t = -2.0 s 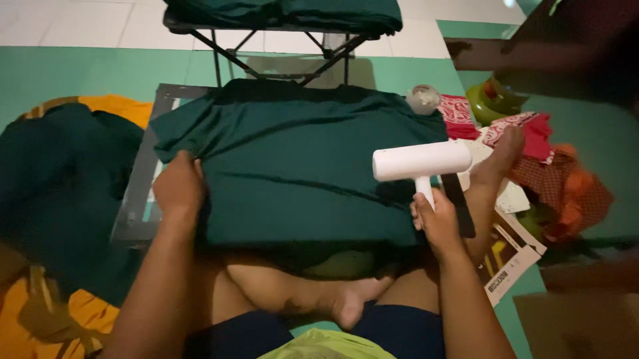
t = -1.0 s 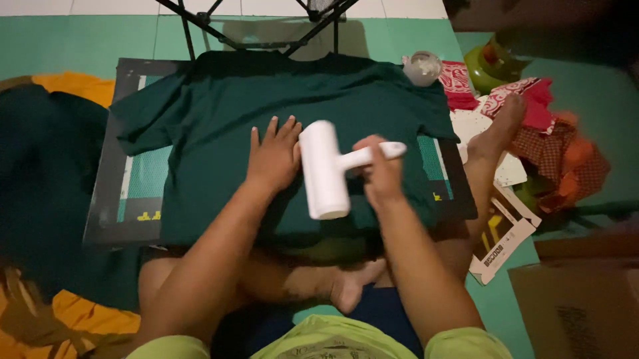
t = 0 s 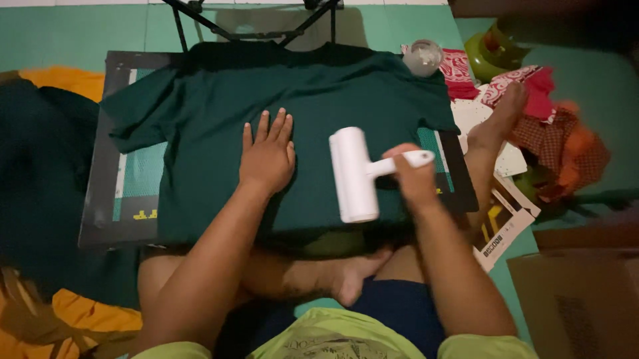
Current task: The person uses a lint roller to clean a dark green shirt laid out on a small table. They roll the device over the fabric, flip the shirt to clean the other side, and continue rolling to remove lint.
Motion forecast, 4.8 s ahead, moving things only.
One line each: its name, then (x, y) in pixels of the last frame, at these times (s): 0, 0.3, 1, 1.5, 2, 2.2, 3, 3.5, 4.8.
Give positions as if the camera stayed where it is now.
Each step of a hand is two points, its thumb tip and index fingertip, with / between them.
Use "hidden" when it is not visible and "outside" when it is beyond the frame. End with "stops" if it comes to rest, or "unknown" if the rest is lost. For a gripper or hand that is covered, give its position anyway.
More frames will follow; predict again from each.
white lint roller: (361, 173) (436, 170) (385, 158) (353, 169) (442, 170) (405, 169) (451, 163) (396, 101) (361, 110)
left hand: (290, 145)/(290, 120) (292, 145)/(290, 121) (287, 144)/(282, 119) (287, 144)/(281, 120) (287, 145)/(282, 121) (287, 145)/(282, 121) (298, 143)/(284, 122) (225, 147)/(202, 129) (323, 180)/(310, 149)
right hand: (393, 160)/(390, 157) (471, 156)/(465, 153) (412, 137)/(408, 138) (390, 148)/(385, 147) (473, 152)/(469, 150) (443, 154)/(436, 154) (504, 160)/(487, 161) (402, 146)/(405, 130) (375, 152)/(378, 133)

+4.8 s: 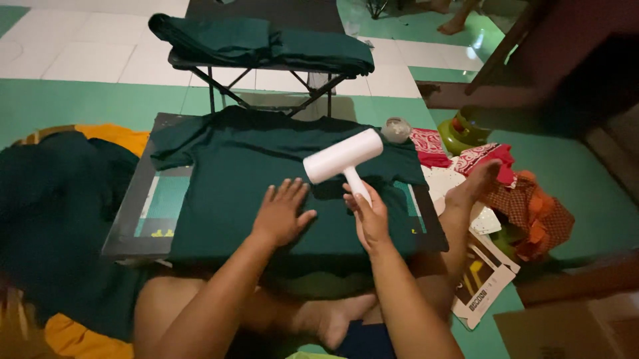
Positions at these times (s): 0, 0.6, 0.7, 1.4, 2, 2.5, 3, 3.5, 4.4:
white lint roller: (345, 161) (337, 155) (314, 167) (290, 192) (284, 192) (202, 193) (245, 182) (201, 204) (209, 200)
dark green T-shirt: (295, 183) (303, 198) stops
left hand: (312, 211)/(304, 188) (278, 209)/(274, 191) (307, 212)/(311, 197) (271, 192)/(266, 194) (280, 179)/(273, 182) (191, 181)/(183, 188) (230, 167)/(230, 173) (185, 192)/(182, 198) (190, 188)/(189, 196)
right hand: (356, 193)/(360, 180) (340, 206)/(345, 187) (320, 223)/(326, 198) (363, 208)/(368, 191) (364, 206)/(368, 191) (366, 206)/(368, 189) stops

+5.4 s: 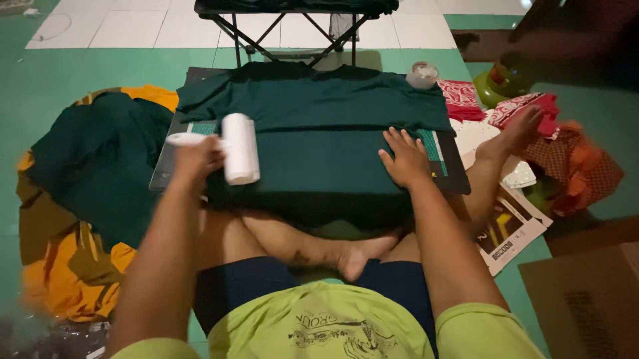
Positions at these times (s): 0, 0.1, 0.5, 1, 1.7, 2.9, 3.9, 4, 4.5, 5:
white lint roller: (234, 149) (207, 152) (272, 150) (192, 160) (254, 115) (228, 102) (232, 71) (233, 66) (345, 109) (385, 103)
left hand: (219, 135)/(214, 145) (194, 141)/(190, 153) (255, 143)/(254, 141) (179, 151)/(173, 159) (245, 144)/(254, 125) (249, 128)/(247, 104) (248, 91)/(247, 73) (250, 84)/(246, 67) (341, 146)/(352, 129) (321, 157)/(312, 144)
right hand: (381, 152)/(385, 133) (381, 152)/(385, 133) (382, 152)/(386, 135) (381, 153)/(385, 134) (382, 154)/(386, 136) (379, 136)/(382, 119) (376, 115)/(380, 96) (371, 119)/(376, 96) (342, 153)/(341, 134) (394, 138)/(392, 123)

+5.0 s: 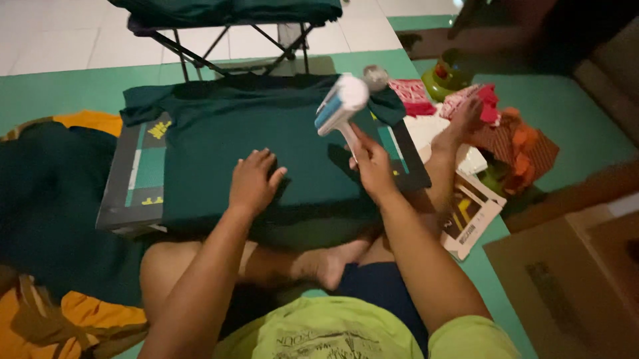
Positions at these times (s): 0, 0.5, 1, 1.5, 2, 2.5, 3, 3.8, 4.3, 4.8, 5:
white lint roller: (341, 110) (312, 161) (299, 157) (385, 151) (305, 160) (389, 154) (315, 167) (308, 173) (402, 158) (422, 152) (413, 149)
left hand: (285, 170)/(275, 157) (269, 171)/(268, 155) (270, 170)/(267, 153) (271, 171)/(266, 154) (278, 158)/(273, 142) (276, 161)/(270, 144) (272, 160)/(269, 144) (273, 161)/(270, 144) (272, 161)/(268, 144) (244, 163)/(236, 148) (206, 154)/(196, 144)
right hand: (355, 143)/(351, 128) (335, 135)/(339, 133) (316, 134)/(318, 139) (402, 129)/(405, 133) (327, 139)/(329, 144) (407, 130)/(409, 135) (334, 144)/(337, 147) (328, 148)/(329, 152) (421, 134)/(439, 126) (371, 152)/(372, 152) (368, 143)/(368, 146)

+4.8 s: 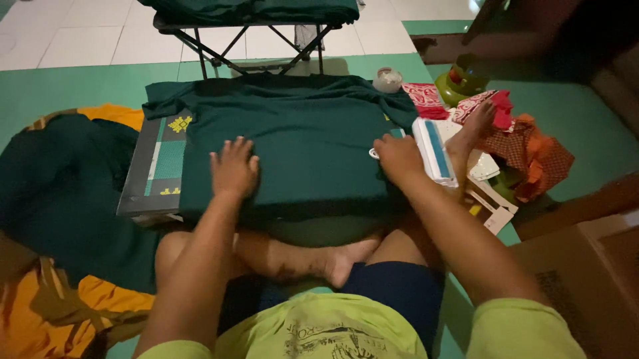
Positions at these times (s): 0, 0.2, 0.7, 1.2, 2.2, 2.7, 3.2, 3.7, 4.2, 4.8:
white lint roller: (432, 153) (423, 150) (413, 132) (378, 90) (390, 150) (320, 156) (389, 151) (327, 161) (401, 152) (342, 162)
left hand: (255, 158)/(249, 143) (220, 147)/(210, 138) (213, 129)/(207, 131) (236, 125)/(224, 119) (295, 163)/(286, 146) stops
right hand: (380, 151)/(382, 152) (378, 143)/(378, 146) (373, 123)/(374, 127) (360, 97)/(362, 95) (402, 132)/(404, 136) (334, 137)/(337, 143) (403, 133)/(408, 136) (338, 141)/(339, 141) (410, 132)/(413, 134) (355, 145)/(357, 144)

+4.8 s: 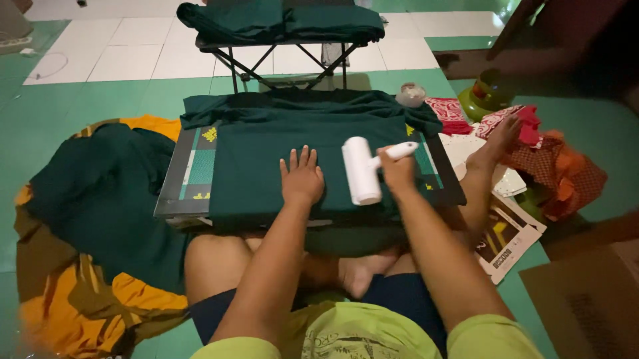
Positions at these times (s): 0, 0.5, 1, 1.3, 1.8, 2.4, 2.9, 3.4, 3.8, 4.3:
white lint roller: (366, 170) (396, 158) (391, 174) (415, 171) (398, 160) (388, 151) (354, 162) (421, 174) (431, 157) (390, 176)
left hand: (317, 169)/(313, 153) (317, 169)/(313, 153) (316, 169)/(313, 153) (316, 169)/(313, 153) (263, 155)/(250, 142) (238, 139)/(232, 141) (321, 168)/(317, 155) (314, 178)/(303, 160) stops
right hand: (380, 153)/(382, 152) (416, 143)/(418, 144) (404, 159)/(406, 156) (433, 152)/(434, 153) (421, 145)/(417, 151) (409, 135)/(408, 138) (376, 145)/(376, 145) (439, 159)/(446, 155) (454, 141)/(457, 143) (403, 160)/(408, 159)

